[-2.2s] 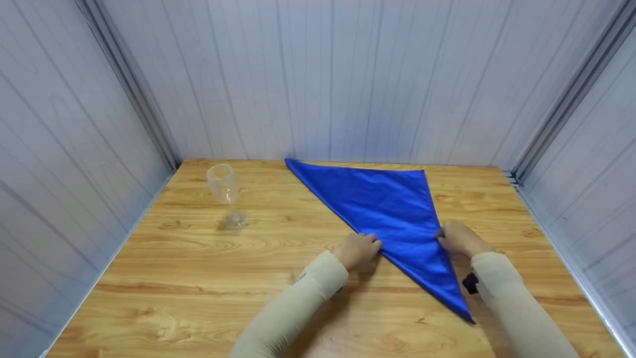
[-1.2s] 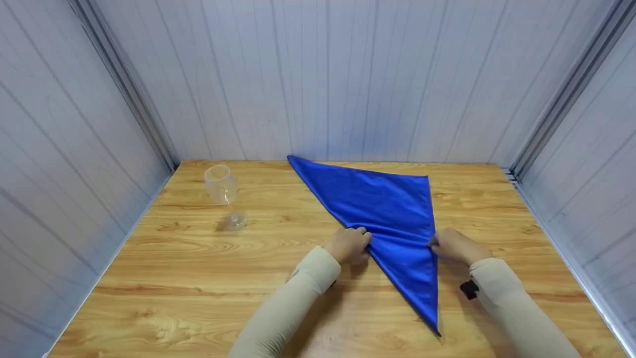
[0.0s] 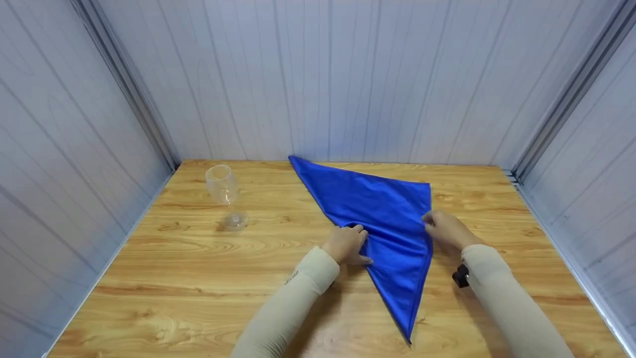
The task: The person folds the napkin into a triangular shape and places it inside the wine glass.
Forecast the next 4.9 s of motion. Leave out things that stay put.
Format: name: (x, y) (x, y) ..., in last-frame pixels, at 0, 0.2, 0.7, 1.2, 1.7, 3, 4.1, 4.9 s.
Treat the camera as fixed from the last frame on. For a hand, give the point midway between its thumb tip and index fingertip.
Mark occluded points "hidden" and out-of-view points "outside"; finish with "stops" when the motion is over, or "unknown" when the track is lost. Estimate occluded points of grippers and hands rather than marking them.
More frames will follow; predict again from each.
blue satin napkin: (384, 217) (384, 216) (383, 217) (383, 217) (386, 217) (390, 221) (380, 224) (376, 227)
left hand: (365, 247) (365, 247) (365, 247) (365, 248) (365, 247) (362, 249) (349, 236) (340, 231)
right hand: (420, 222) (422, 212) (420, 208) (421, 210) (426, 212) (436, 219) (434, 229) (428, 236)

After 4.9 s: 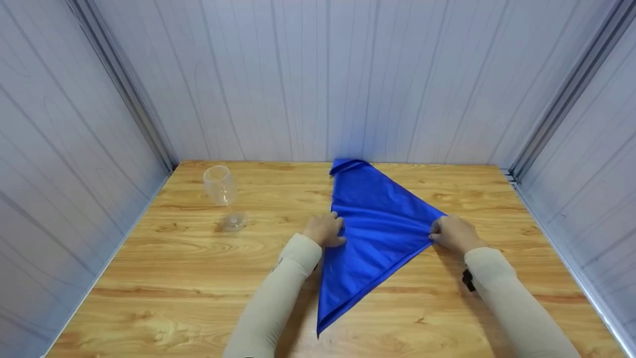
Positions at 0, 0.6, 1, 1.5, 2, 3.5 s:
right hand: (427, 235) (426, 226) (427, 226) (428, 228) (430, 233) (432, 250)

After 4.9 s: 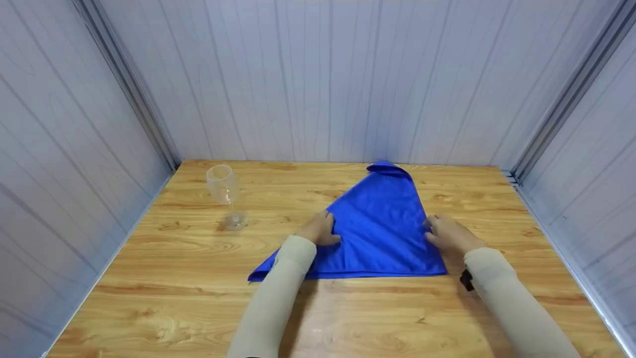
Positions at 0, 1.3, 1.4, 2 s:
right hand: (421, 229) (412, 216) (412, 216) unknown

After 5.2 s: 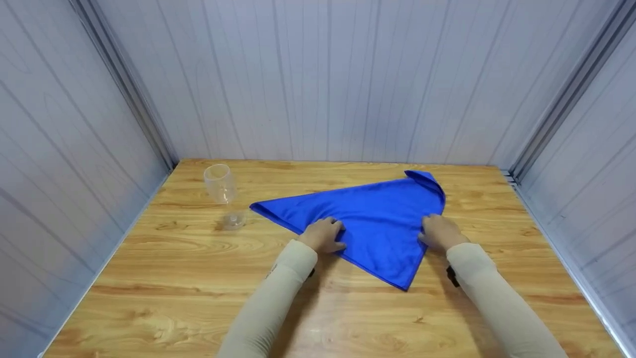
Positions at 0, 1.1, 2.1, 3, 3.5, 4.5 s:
right hand: (420, 231) (415, 234) (413, 238) (410, 242) (413, 232) (429, 213)

